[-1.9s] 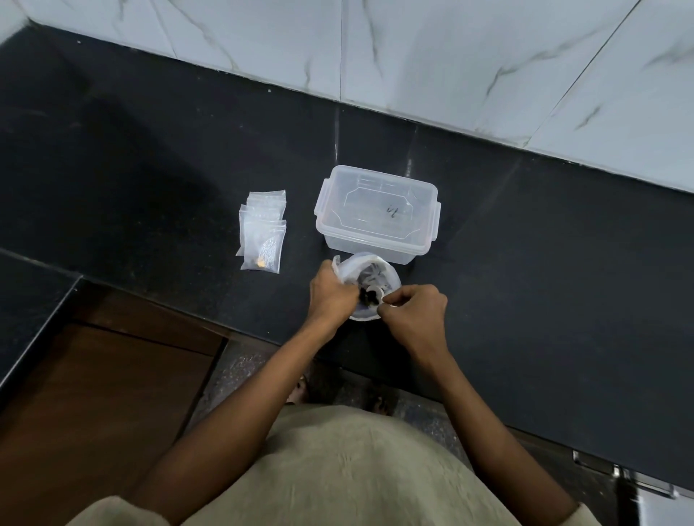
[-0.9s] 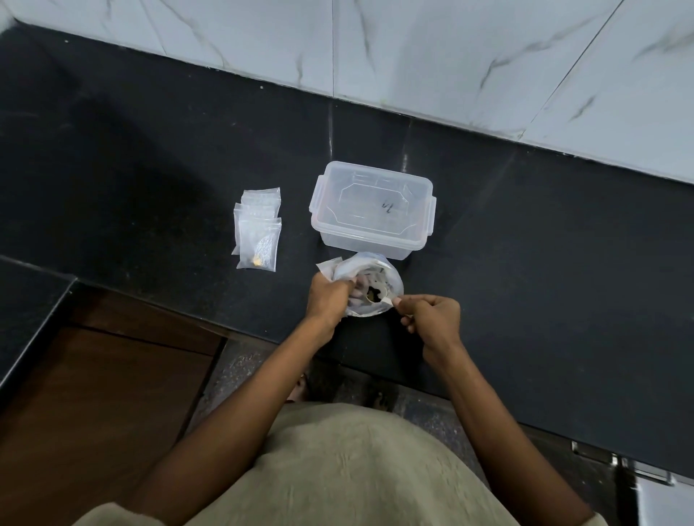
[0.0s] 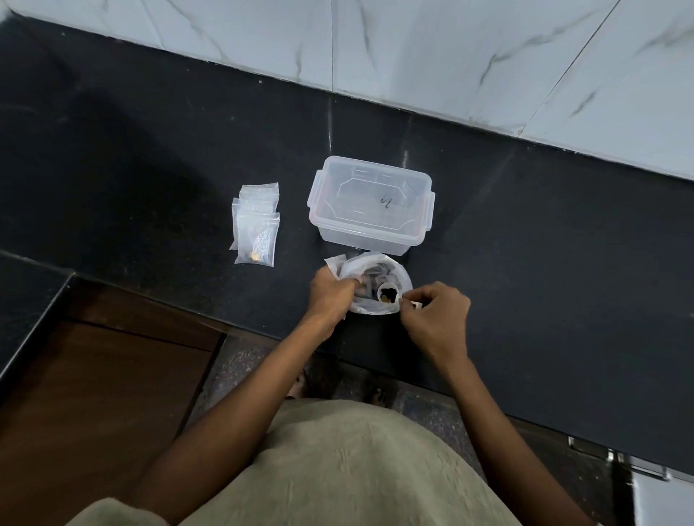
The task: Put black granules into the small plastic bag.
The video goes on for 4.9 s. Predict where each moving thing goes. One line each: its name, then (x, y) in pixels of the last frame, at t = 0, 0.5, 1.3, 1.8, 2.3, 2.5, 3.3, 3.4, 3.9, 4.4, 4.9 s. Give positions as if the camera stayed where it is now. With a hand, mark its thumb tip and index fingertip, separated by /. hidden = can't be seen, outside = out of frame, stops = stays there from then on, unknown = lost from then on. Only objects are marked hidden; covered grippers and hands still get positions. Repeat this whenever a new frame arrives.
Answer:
white plastic measuring scoop: (393, 296) (388, 294) (388, 294) (386, 294) (390, 286) (393, 282) (360, 260) (362, 260) (372, 256) (371, 257) (376, 261)
small clear zip bag: (335, 265) (314, 252) (346, 269) (340, 266) (344, 269) (344, 267) (349, 276) (350, 276) (349, 267) (351, 266) (355, 268)
left hand: (358, 284)/(356, 268) (342, 253)/(337, 251) (360, 273)/(359, 276) (363, 281)/(360, 269) (366, 288)/(349, 272) (362, 275)/(346, 263) (363, 274)/(345, 251) (369, 269)/(347, 253) (367, 267)/(343, 252) (387, 272)/(356, 244) (387, 273)/(356, 248)
right hand: (404, 300)/(401, 298) (398, 300)/(392, 300) (396, 302)/(392, 301) (400, 301)/(393, 307) (408, 294)/(408, 296) (412, 290)/(412, 290) (387, 267)/(386, 270) (387, 267)/(388, 269) (398, 263)/(397, 264) (395, 261)/(398, 261) (401, 265)/(403, 264)

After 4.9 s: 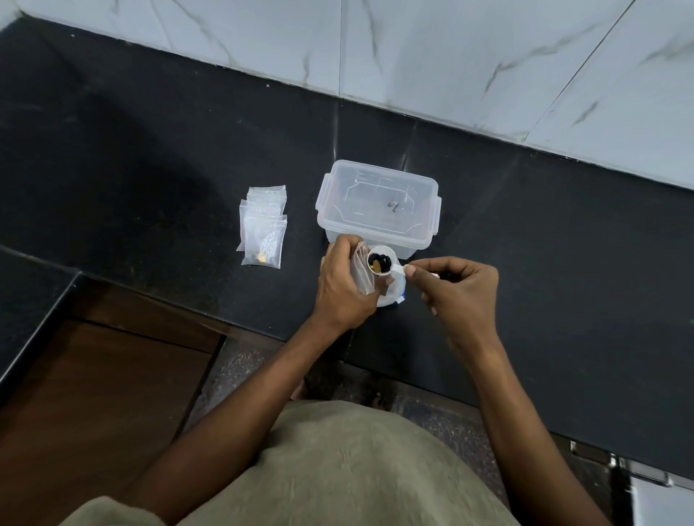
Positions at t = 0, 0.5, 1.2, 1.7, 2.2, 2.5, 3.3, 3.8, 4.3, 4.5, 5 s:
white plastic measuring scoop: (386, 264) (379, 263) (368, 241) (392, 238) (372, 234) (374, 235) (382, 277) stops
small clear zip bag: (363, 270) (371, 272) (363, 254) (361, 246) (364, 247) (365, 244) (322, 232) (340, 236) (341, 225) (341, 227) (348, 241)
left hand: (396, 276)/(365, 251) (392, 271)/(370, 255) (390, 257)/(363, 239) (388, 251)/(362, 231) (387, 254)/(368, 233) (392, 252)/(373, 229) (340, 232)/(342, 216) (348, 223)/(363, 221) (355, 219)/(347, 207) (338, 207)/(338, 208) (351, 213)/(351, 214)
right hand: (410, 268)/(412, 267) (394, 275)/(396, 268) (394, 271)/(393, 273) (413, 253)/(418, 250) (404, 261)/(399, 261) (402, 259)/(399, 263) (395, 289)/(392, 284) (387, 276)/(385, 267) (357, 240)/(355, 224) (358, 238)/(357, 231) (355, 220)/(360, 222)

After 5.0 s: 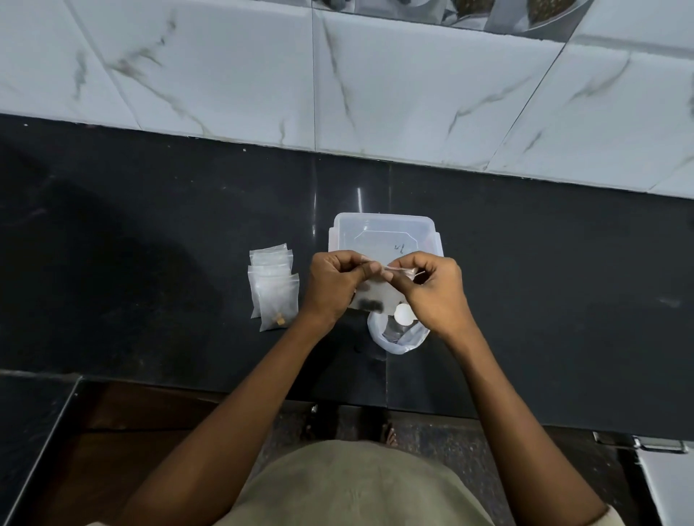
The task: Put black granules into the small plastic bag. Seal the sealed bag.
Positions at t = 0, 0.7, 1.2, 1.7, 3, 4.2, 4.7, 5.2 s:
white plastic measuring scoop: (404, 314) (404, 314) (404, 314) (404, 314) (404, 314) (434, 314) (461, 284) (458, 278)
small clear zip bag: (378, 292) (396, 301) (385, 297) (359, 298) (278, 310) (284, 317) stops
large clear bag with blue zipper: (397, 329) (397, 329) (397, 329) (397, 329) (397, 329) (421, 320) (438, 333) (432, 325)
left hand: (374, 265)/(376, 266) (381, 283)/(384, 281) (366, 283)/(370, 276) (334, 284)/(335, 276) (272, 324)/(274, 315) (404, 318)/(393, 317) (401, 330)/(403, 322) (389, 324)/(399, 312)
right hand: (382, 271)/(388, 272) (386, 290)/(396, 289) (390, 290)/(397, 291) (376, 293)/(380, 293) (299, 297)/(298, 296) (452, 334)/(449, 326) (465, 311)/(466, 313) (456, 310)/(448, 298)

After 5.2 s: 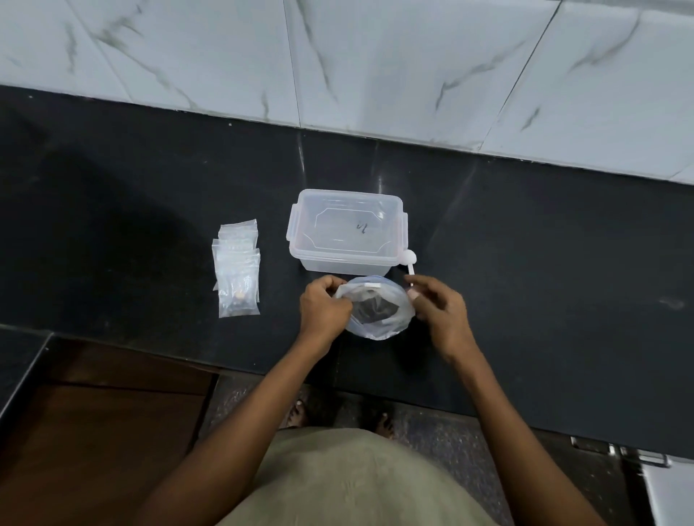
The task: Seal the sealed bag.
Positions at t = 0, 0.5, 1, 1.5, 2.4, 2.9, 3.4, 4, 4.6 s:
large clear bag with blue zipper: (375, 307) (386, 315) (368, 316) (370, 301) (412, 296) (446, 298) (453, 276) (440, 267) (420, 255)
left hand: (342, 304)/(352, 292) (365, 312)/(372, 301) (335, 306)/(335, 304) (329, 313)/(332, 303) (378, 300)/(368, 301) (394, 286)/(387, 274) (441, 289)/(439, 281) (399, 271)/(416, 269) (356, 272)/(375, 257)
right hand: (409, 294)/(405, 282) (414, 303)/(417, 305) (401, 317)/(403, 309) (410, 315)/(401, 304) (440, 319)/(456, 284) (474, 327)/(494, 292) (421, 306)/(448, 279) (447, 298)/(453, 299) (461, 290)/(458, 291)

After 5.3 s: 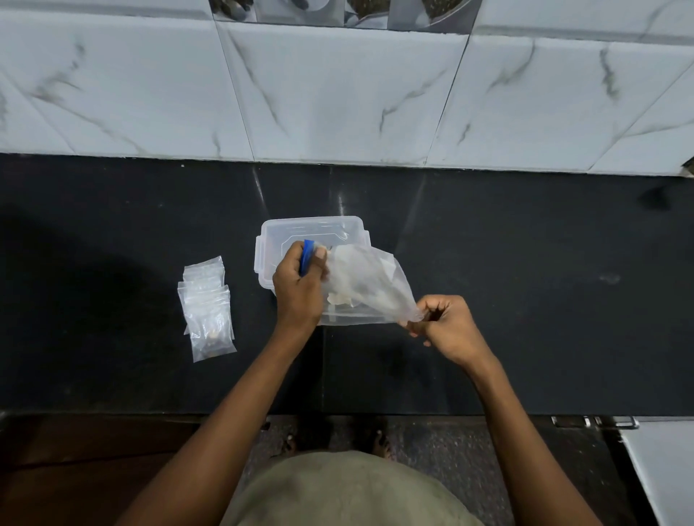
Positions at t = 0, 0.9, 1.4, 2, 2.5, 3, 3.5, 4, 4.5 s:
large clear bag with blue zipper: (363, 285) (358, 296) (356, 306) (364, 306) (365, 310) (397, 256) (386, 286) (387, 290) (396, 292)
left hand: (320, 246)/(319, 268) (313, 251)/(315, 273) (291, 250)/(301, 280) (292, 245)/(293, 290) (305, 244)/(313, 278) (367, 286)/(361, 275) (341, 291)/(353, 276) (341, 279)/(331, 254) (350, 277)/(353, 269)
right hand: (402, 321)/(407, 324) (372, 286)/(371, 294) (424, 276)/(416, 287) (433, 263)/(434, 299) (422, 276)/(423, 296) (471, 262)/(446, 270) (446, 281)/(433, 302) (436, 284)/(438, 265) (446, 286)/(443, 291)

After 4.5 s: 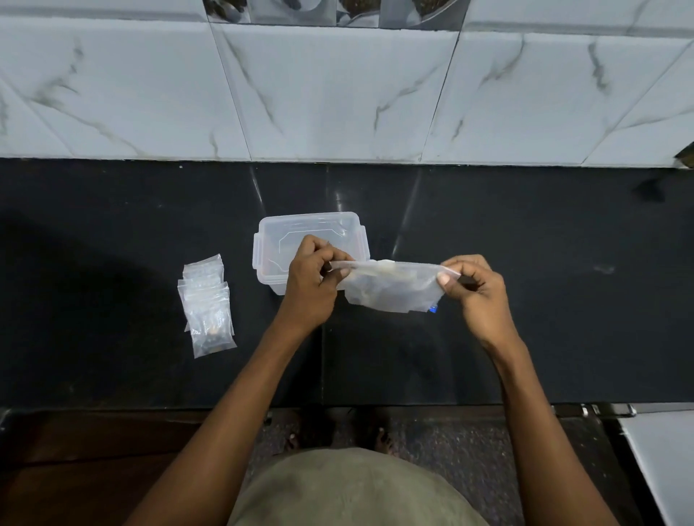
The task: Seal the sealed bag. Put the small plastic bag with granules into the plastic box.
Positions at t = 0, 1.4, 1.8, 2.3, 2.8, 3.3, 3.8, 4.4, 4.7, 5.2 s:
large clear bag with blue zipper: (393, 285) (442, 288) (441, 284) (437, 282) (448, 283) stops
clear plastic box lid: (310, 241) (310, 241) (310, 241) (310, 241) (310, 241) (303, 252) (296, 258) (299, 255) (295, 252) (292, 315)
clear plastic box: (304, 258) (304, 258) (304, 258) (304, 258) (304, 258) (310, 268) (307, 273) (306, 272) (306, 272) (316, 264)
left hand: (346, 270)/(349, 262) (403, 301)/(423, 297) (427, 299)/(433, 268) (426, 293)/(425, 261) (338, 256)/(346, 230) (240, 230)/(253, 226) (232, 223)/(261, 221) (243, 223)/(262, 241) (257, 231)/(260, 241) (250, 230)/(258, 228)
right hand: (440, 277)/(437, 282) (486, 312)/(472, 296) (447, 286)/(448, 265) (442, 281)/(444, 257) (368, 249)/(378, 226) (328, 229)/(346, 216) (336, 241)/(330, 224) (333, 226)/(328, 222) (321, 221)/(325, 222) (322, 330)/(309, 318)

